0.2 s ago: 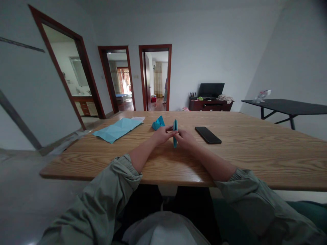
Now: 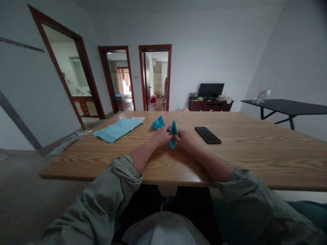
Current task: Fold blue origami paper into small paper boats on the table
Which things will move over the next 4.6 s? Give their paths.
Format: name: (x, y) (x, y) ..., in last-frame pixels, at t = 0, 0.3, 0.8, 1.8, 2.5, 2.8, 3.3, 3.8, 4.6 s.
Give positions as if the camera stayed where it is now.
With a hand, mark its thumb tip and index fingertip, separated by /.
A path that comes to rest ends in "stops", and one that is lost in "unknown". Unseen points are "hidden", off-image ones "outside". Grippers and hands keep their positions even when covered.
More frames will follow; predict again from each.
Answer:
left hand: (173, 134)/(175, 131) (170, 133)/(170, 129) (167, 132)/(173, 125) (174, 134)/(170, 122) (175, 142)/(175, 134) (174, 143)/(175, 136) (174, 143)/(172, 142) (175, 138)/(174, 137) (175, 134)/(172, 135)
right hand: (174, 134)/(171, 135) (176, 134)/(174, 136) (181, 134)/(173, 126) (178, 133)/(175, 123) (174, 137)/(174, 136) (174, 139)/(173, 139) (174, 140)/(173, 140) (174, 136)/(175, 138) (175, 134)/(174, 133)

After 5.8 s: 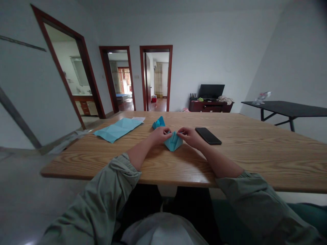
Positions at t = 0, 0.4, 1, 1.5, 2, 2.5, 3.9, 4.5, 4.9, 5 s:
left hand: (173, 134)/(171, 136) (168, 137)/(170, 138) (168, 143)/(172, 143) (175, 143)/(174, 142) (167, 137)/(171, 137) (164, 138)/(170, 139) (169, 143)/(170, 143) (168, 143)/(169, 143) stops
right hand: (177, 134)/(178, 135) (179, 136)/(179, 137) (183, 137)/(182, 139) (184, 135)/(184, 137) (185, 136)/(177, 136) (188, 138)/(180, 140) (178, 149)/(174, 144) (176, 147)/(174, 146) stops

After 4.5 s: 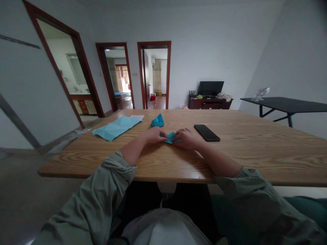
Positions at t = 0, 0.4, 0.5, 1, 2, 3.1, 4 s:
light blue origami paper boat: (171, 138) (170, 138) (170, 137) (169, 127) (161, 139) stops
left hand: (166, 140)/(167, 140) (166, 140)/(166, 140) (166, 140)/(166, 139) (156, 116)/(162, 118) (168, 138)/(169, 136) (168, 137)/(170, 135) (165, 139)/(167, 138)
right hand: (174, 144)/(172, 144) (174, 144)/(172, 144) (175, 143)/(173, 143) (174, 135)/(172, 135) (170, 144)/(169, 144) (169, 144)/(167, 143) (169, 146)/(166, 145)

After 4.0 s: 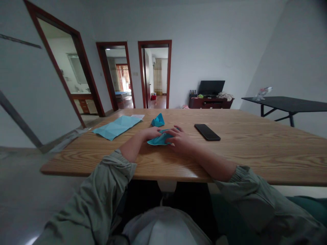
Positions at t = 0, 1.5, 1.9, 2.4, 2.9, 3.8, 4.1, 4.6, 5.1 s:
light blue origami paper boat: (161, 138) (168, 128) (170, 130) (170, 133) (171, 136) (171, 138) (169, 140) stops
left hand: (166, 138)/(167, 138) (164, 119)/(170, 122) (167, 126)/(166, 125) (165, 128)/(166, 126) (170, 129)/(171, 127) (168, 133)/(171, 130) (170, 134)/(170, 130) (168, 135)/(169, 134) (167, 135)/(169, 133)
right hand: (169, 145)/(166, 145) (173, 135)/(174, 132) (174, 135)/(175, 125) (171, 139)/(171, 131) (173, 137)/(175, 137) (175, 138)/(174, 138) (174, 140)/(173, 140) (175, 142)/(175, 142) (174, 142)/(172, 140)

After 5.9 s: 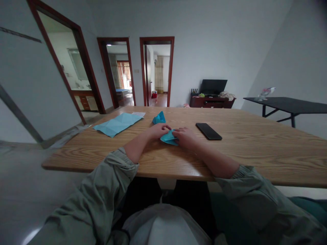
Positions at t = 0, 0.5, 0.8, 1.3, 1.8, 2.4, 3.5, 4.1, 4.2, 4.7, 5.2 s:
light blue origami paper boat: (169, 137) (168, 137) (168, 137) (176, 133) (174, 129) (175, 126) (170, 121) stops
left hand: (167, 133)/(172, 131) (167, 133)/(171, 131) (167, 134)/(171, 132) (169, 139)/(171, 133) (167, 133)/(168, 133) (156, 124)/(156, 114) (151, 121)/(152, 120) (146, 120)/(147, 119) (147, 120)/(148, 118) unknown
right hand: (175, 140)/(174, 137) (176, 138)/(173, 136) (176, 137)/(174, 137) (181, 130)/(178, 123) (191, 121)/(191, 117) (177, 134)/(178, 129) (181, 136)/(179, 137) (181, 136)/(179, 136) (179, 135)/(178, 134) (175, 130)/(174, 130) (176, 133)/(174, 130)

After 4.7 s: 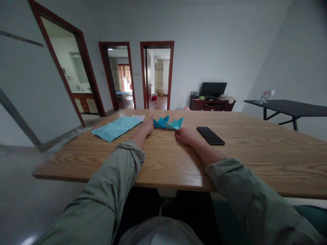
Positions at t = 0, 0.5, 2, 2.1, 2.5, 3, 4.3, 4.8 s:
creased light blue paper sheet: (118, 128) (115, 126) (169, 140) (172, 142) (169, 151) (170, 152) (169, 154) (175, 155)
right hand: (176, 134)/(175, 133) (177, 138)/(175, 134) (187, 124)/(182, 124) (187, 124)/(183, 122) (172, 143)/(170, 135) (175, 142)/(176, 134) (178, 143)/(176, 143) (179, 133)/(178, 135)

